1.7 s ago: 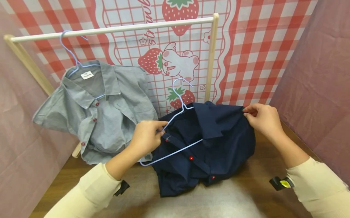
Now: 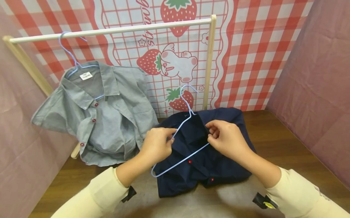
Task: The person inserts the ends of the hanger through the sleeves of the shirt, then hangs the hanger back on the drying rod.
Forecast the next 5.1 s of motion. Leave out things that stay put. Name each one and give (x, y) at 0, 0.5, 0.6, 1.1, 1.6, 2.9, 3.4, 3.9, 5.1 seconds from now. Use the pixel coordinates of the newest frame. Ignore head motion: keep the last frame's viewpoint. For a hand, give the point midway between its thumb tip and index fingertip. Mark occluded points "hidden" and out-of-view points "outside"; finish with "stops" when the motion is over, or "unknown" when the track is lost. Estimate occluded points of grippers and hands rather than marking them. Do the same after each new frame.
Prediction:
light blue wire hanger: (193, 123) (195, 122) (195, 122) (200, 121) (204, 121) (214, 117) (215, 116) (215, 114) (207, 111)
left hand: (178, 134) (180, 134) (180, 134) (180, 133) (181, 130) (160, 128) (158, 128) (148, 125) (197, 136)
right hand: (211, 131) (207, 126) (211, 119) (211, 114) (214, 114) (225, 113) (226, 112) (227, 110) (219, 108)

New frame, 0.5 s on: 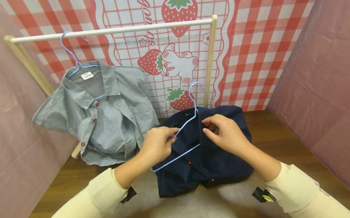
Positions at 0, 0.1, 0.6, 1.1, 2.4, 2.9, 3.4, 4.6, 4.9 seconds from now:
light blue wire hanger: (196, 122) (196, 122) (200, 121) (204, 121) (214, 117) (216, 116) (216, 114) (207, 111) (205, 109)
navy shirt with red buttons: (202, 152) (202, 152) (203, 152) (203, 152) (202, 151) (203, 150) (201, 147) (202, 149) (208, 146)
left hand: (181, 134) (181, 134) (180, 133) (182, 130) (161, 128) (159, 128) (149, 124) (198, 136) (207, 135)
right hand: (208, 126) (211, 119) (211, 114) (215, 114) (225, 113) (227, 112) (227, 110) (220, 108) (217, 109)

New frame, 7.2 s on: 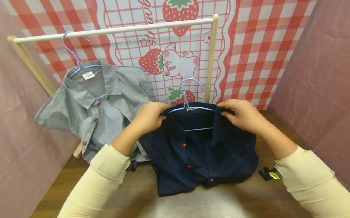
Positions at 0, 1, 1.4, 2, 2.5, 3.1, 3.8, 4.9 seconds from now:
light blue wire hanger: (188, 113) (191, 114) (186, 112) (169, 105) (149, 101) (130, 95) (122, 93) (132, 66)
navy shirt with red buttons: (200, 148) (200, 149) (198, 148) (194, 141) (182, 138) (167, 134) (159, 132) (160, 120)
left hand: (171, 114) (168, 117) (165, 116) (148, 116) (129, 115) (111, 112) (104, 110) (110, 79)
right hand: (222, 110) (217, 110) (224, 111) (242, 103) (242, 100) (228, 96) (212, 79) (209, 81)

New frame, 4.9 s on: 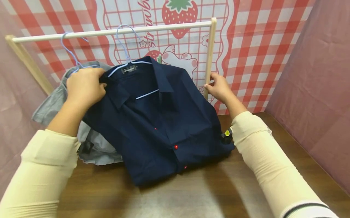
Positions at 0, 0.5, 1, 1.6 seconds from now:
light blue wire hanger: (131, 67) (122, 51) (135, 63) (138, 66)
navy shirt with red buttons: (157, 121) (154, 110) (159, 118) (161, 122)
left hand: (108, 79) (100, 64) (114, 74) (117, 79)

